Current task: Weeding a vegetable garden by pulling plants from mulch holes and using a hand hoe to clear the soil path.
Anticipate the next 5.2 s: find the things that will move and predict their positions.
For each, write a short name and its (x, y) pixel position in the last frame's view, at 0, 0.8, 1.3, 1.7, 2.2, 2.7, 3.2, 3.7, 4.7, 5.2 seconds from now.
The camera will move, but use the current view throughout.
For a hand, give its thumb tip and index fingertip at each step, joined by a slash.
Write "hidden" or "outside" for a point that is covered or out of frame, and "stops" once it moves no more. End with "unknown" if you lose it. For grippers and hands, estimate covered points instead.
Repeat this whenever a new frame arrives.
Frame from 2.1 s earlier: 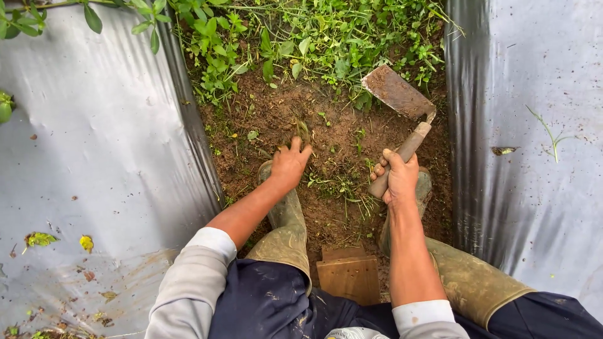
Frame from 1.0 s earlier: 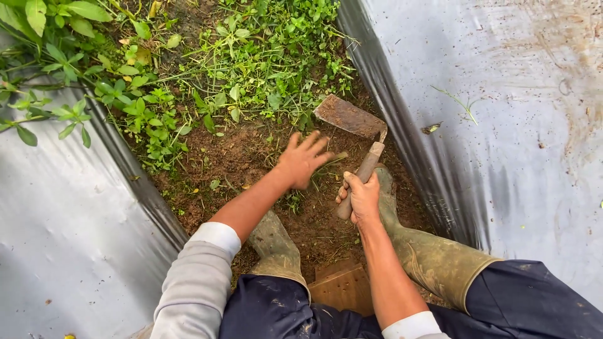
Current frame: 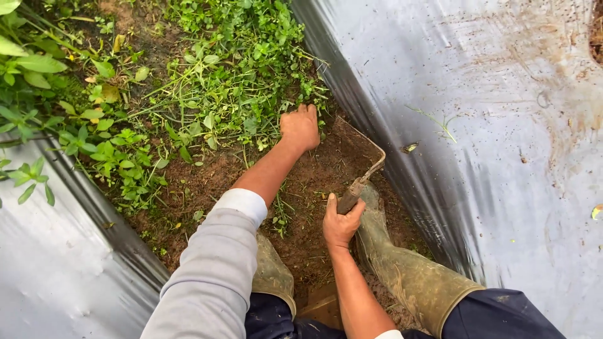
hand hoe with wooden handle: (369, 169) (372, 159) (360, 123) (329, 80) (331, 86) (344, 89) (339, 84) (323, 94) (342, 79) (347, 71)
left hand: (316, 134)/(308, 114) (299, 128)/(299, 117) (304, 93)/(300, 90) (306, 102)/(307, 102) (298, 113)/(301, 114) (270, 109)/(270, 100) (306, 99)/(305, 98) (306, 109)/(304, 111) (311, 111)/(298, 95) (306, 114)/(304, 114)
right hand: (332, 197)/(347, 201) (344, 183)/(357, 185) (331, 158)/(349, 156) (340, 118)/(354, 107) (339, 134)/(352, 120) (344, 133)/(361, 120) (341, 126)/(357, 112) (336, 129)/(349, 118) (352, 123)/(366, 109) (353, 117)/(369, 101)

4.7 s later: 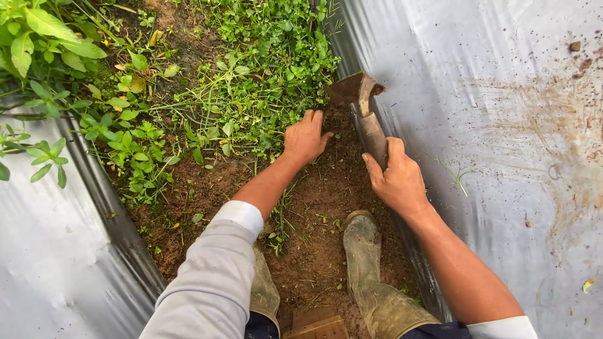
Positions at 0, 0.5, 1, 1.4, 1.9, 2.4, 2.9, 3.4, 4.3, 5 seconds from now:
hand hoe with wooden handle: (367, 115) (374, 108) (383, 101) (384, 98) (396, 73) (360, 60) (340, 59) (339, 65) (337, 87) (343, 85)
left hand: (328, 136)/(319, 118) (321, 137)/(320, 136) (352, 132)/(344, 121) (334, 117)/(330, 118) (329, 89)/(338, 51) (312, 81)/(317, 79) (306, 86)/(312, 84) (300, 97)/(307, 93) (277, 122)/(284, 120) (307, 112)/(311, 83)
right hand: (369, 158)/(385, 147) (372, 152)/(389, 140) (376, 146)/(394, 137) (378, 144)/(395, 135) (373, 125)/(395, 122) (343, 109)/(362, 102) (326, 106)/(344, 98) (336, 109)/(352, 103) (343, 130)/(358, 123) (347, 124)/(359, 118)

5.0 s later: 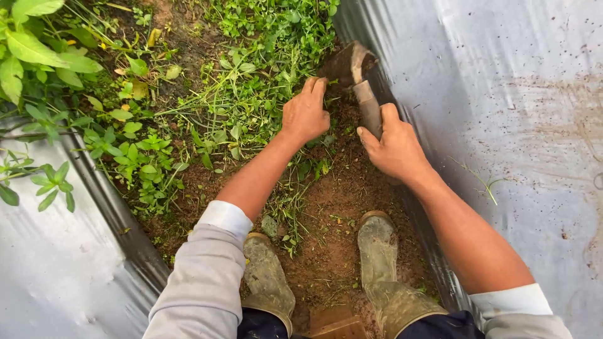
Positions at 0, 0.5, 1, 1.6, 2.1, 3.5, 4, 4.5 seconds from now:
hand hoe with wooden handle: (361, 87) (386, 83) (387, 85) (404, 79) (398, 81) (384, 133) (365, 194) (356, 219)
left hand: (320, 114)/(324, 82) (347, 102)/(343, 98) (352, 136)/(345, 130) (336, 95)/(334, 94) (333, 110)/(328, 95) (312, 156)/(308, 156) (288, 193)/(305, 178) (296, 192)/(312, 173)
right hand: (365, 130)/(379, 123) (381, 133)/(399, 124) (383, 137)/(400, 127) (395, 131)/(410, 124) (389, 135)/(405, 126) (351, 177)/(364, 169) (333, 201)/(340, 204) (320, 217)/(327, 222)

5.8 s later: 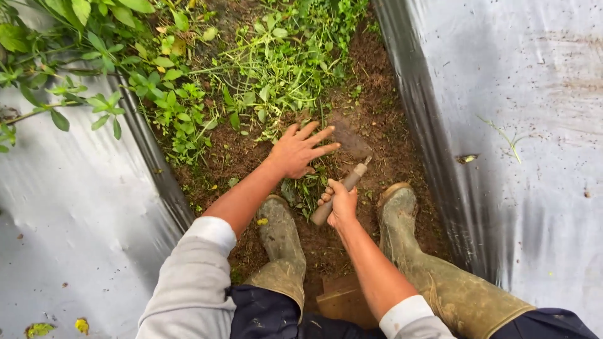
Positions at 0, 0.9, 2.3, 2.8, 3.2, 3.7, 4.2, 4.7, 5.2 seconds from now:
hand hoe with wooden handle: (361, 167) (370, 161) (358, 147) (363, 149) (371, 139) (347, 152) (360, 141) (346, 127) (322, 149)
bunch of pulled green weeds: (305, 190) (308, 199) (274, 137) (278, 137) (285, 147) (286, 155) (279, 160) stops
left hand: (313, 170)/(335, 147) (303, 205)/(321, 186) (280, 145)/(294, 134) (275, 139)/(277, 140) (288, 179)/(286, 157) (274, 169)/(284, 159) (266, 173)/(273, 157) (252, 185)/(266, 156) (248, 179)/(262, 155)
right hand: (330, 183)/(339, 185) (337, 172)/(348, 176) (328, 171)/(342, 170) (333, 173)/(342, 173) (339, 171)/(349, 171) (318, 184)/(327, 182) (326, 162)/(343, 161) (316, 154)/(328, 150) (310, 182)/(321, 178)

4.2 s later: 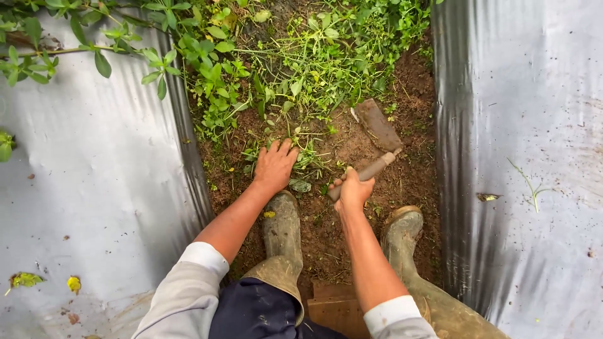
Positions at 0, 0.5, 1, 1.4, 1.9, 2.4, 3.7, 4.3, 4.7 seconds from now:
hand hoe with wooden handle: (386, 156) (378, 140) (349, 156) (353, 148) (348, 139) (381, 93) (371, 155) (425, 164) (419, 106)
bunch of pulled green weeds: (300, 156) (297, 157) (299, 155) (301, 154) (298, 151) (298, 146) (285, 160) (279, 156) (279, 154)
left hand: (286, 166)/(295, 152) (270, 176)/(290, 149) (268, 169)/(288, 148) (271, 162)/(296, 143) (277, 167)/(285, 152) (283, 166)/(289, 142) (312, 162)/(335, 144) (307, 166)/(321, 149) (306, 167)/(321, 150)
right hand: (349, 170)/(363, 172) (342, 159)/(353, 158) (331, 186)/(340, 183) (328, 178)/(338, 175) (330, 169)/(343, 165) (345, 125)/(362, 123) (349, 189)/(358, 183) (378, 176)/(390, 181) (388, 136)/(403, 137)

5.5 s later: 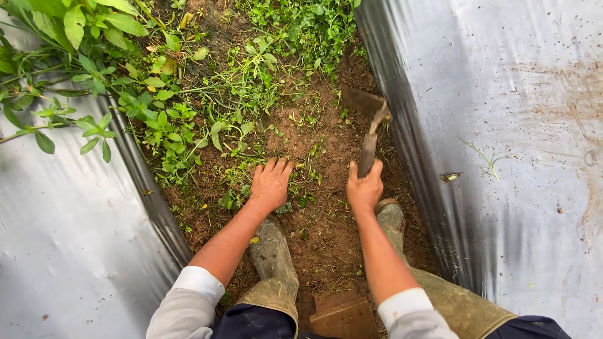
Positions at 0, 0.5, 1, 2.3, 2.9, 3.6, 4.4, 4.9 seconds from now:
hand hoe with wooden handle: (372, 134) (374, 114) (380, 161) (374, 137) (373, 135) (345, 184) (365, 161) (366, 186)
left hand: (279, 186)/(290, 165) (279, 186)/(290, 166) (277, 186)/(290, 166) (278, 192)/(289, 167) (275, 191)/(289, 168) (284, 186)/(302, 161) (281, 199)/(289, 167) (269, 198)/(287, 168)
right hand: (352, 166)/(365, 163) (346, 144)/(360, 143) (349, 182)/(363, 185) (336, 155)/(350, 159) (337, 158)/(353, 160) (315, 204)/(323, 205) (329, 164)/(346, 172) (333, 188)/(335, 194)

